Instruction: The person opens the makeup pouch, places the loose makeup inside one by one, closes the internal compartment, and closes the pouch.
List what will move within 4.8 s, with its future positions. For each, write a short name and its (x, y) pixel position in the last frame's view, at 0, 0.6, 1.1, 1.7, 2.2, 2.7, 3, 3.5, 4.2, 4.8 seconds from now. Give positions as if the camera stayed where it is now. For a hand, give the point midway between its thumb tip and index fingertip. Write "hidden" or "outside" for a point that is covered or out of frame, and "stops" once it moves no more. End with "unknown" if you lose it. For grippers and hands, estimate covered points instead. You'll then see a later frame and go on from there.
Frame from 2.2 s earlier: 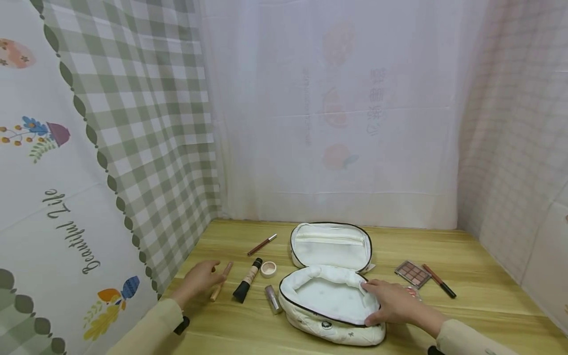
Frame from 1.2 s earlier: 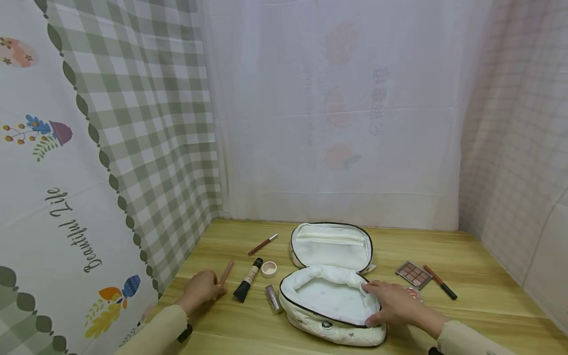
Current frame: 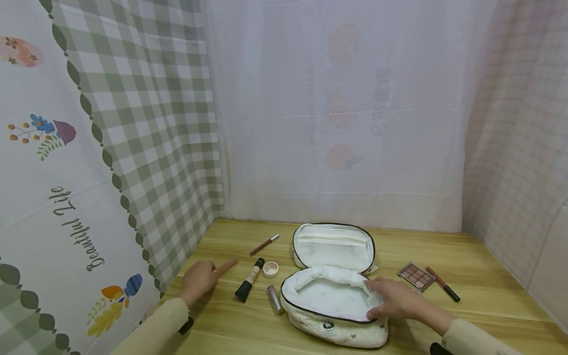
peach makeup pencil: (221, 271) (227, 263) (235, 258) (242, 256) (244, 257) (255, 254) (266, 251) (280, 249) (288, 249) (302, 247)
left hand: (222, 277) (226, 270) (236, 264) (243, 263) (246, 263) (259, 260) (269, 255) (280, 253) (288, 253) (302, 250)
right hand: (373, 302) (379, 257) (384, 244) (379, 241) (378, 237) (374, 232) stops

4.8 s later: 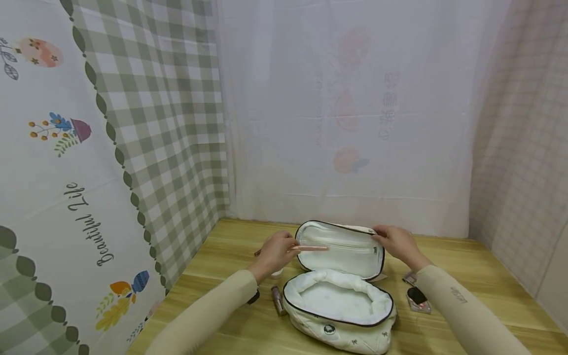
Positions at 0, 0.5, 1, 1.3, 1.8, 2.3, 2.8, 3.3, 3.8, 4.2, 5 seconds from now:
peach makeup pencil: (306, 248) (324, 250) (331, 247) (332, 243) (332, 243) (331, 248) (330, 269) stops
left hand: (306, 251) (321, 252) (328, 248) (329, 245) (329, 244) (329, 248) (327, 254) (323, 258) (293, 243) (266, 237) (260, 245)

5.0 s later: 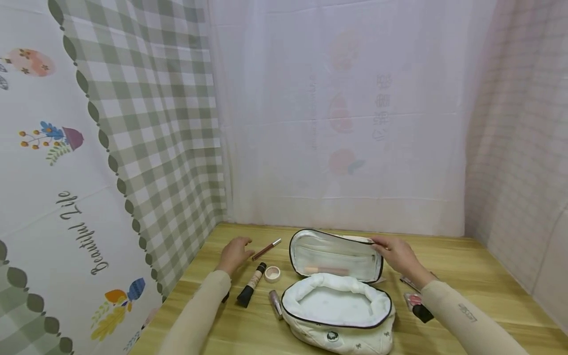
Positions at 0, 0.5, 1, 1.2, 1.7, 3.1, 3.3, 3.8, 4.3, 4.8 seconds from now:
reddish lip pencil with silver cap: (266, 249) (266, 249) (266, 249) (265, 250) (256, 253) (274, 243) (282, 244) (298, 246) (312, 248) (324, 249)
left hand: (258, 249) (264, 254) (265, 257) (261, 260) (254, 259) (268, 248) (275, 249) (293, 250) (305, 250) (317, 250)

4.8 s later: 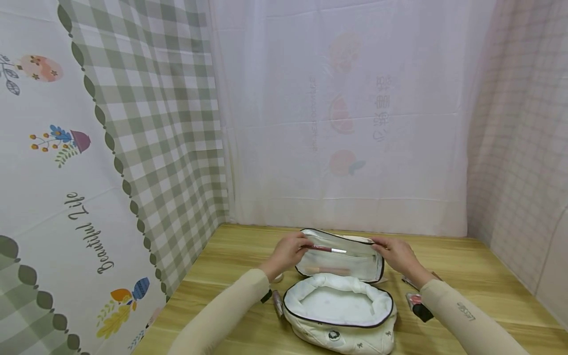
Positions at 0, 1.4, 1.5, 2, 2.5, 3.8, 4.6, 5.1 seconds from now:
reddish lip pencil with silver cap: (325, 248) (334, 249) (334, 250) (329, 266) stops
left hand: (318, 250) (326, 250) (326, 251) (323, 252) (317, 250) (305, 233) (311, 237) (312, 239)

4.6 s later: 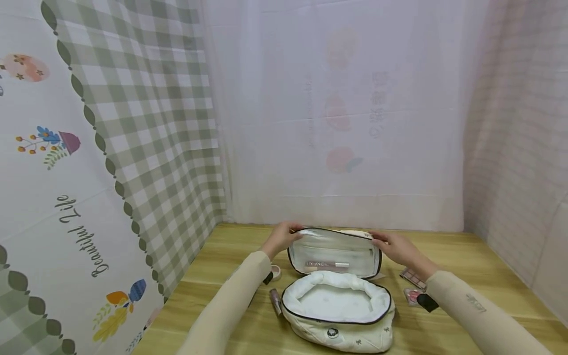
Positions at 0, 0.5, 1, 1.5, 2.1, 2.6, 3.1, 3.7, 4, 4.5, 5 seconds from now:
brown pencil with black cap: hidden (447, 286) (447, 286) (446, 284) (449, 283) (446, 274) (444, 264) (407, 254) (391, 254) (366, 251) (351, 245)
right hand: (379, 238) (420, 238) (456, 271) (462, 289) (462, 292) unknown

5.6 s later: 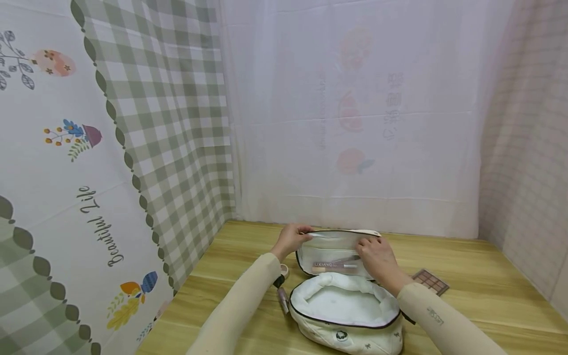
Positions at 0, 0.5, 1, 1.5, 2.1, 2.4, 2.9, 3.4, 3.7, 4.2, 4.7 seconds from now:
brown pencil with black cap: (351, 259) (348, 271) stops
left hand: (320, 236) (320, 235) (321, 233) (323, 237) (322, 247) (320, 258) (319, 280) (318, 299) (316, 304) (317, 315) (316, 318)
right hand: (368, 252) (370, 253) (369, 256) (375, 260) (375, 270) (373, 278) (374, 291) (384, 304) (389, 312) (389, 317) (391, 308)

